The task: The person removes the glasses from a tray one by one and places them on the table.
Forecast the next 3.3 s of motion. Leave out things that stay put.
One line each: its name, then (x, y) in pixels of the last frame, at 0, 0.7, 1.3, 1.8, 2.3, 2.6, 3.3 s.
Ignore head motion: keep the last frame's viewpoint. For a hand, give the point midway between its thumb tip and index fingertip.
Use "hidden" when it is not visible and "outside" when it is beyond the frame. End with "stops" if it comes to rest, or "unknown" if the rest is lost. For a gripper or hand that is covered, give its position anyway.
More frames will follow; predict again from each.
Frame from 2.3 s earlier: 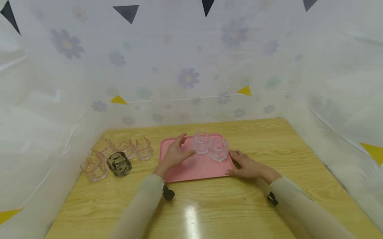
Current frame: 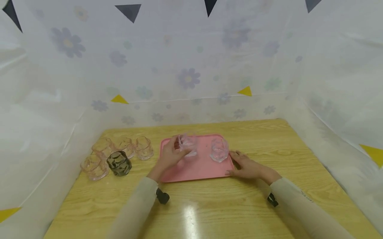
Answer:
clear faceted glass: (188, 145) (163, 153) (147, 160) (143, 162) stops
left hand: (189, 142) (163, 151) (147, 159) (142, 162) (140, 161) (140, 160) (139, 155)

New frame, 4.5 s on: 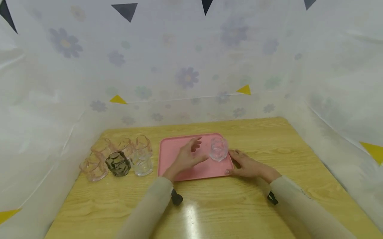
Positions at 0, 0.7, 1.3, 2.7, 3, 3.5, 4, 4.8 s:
clear faceted glass: (218, 149) (218, 150) (218, 150) (188, 162) (174, 168) (149, 181) (125, 188) (110, 186)
left hand: (207, 147) (219, 145) (222, 146) (191, 159) (177, 165) (150, 178) (125, 185) (110, 183)

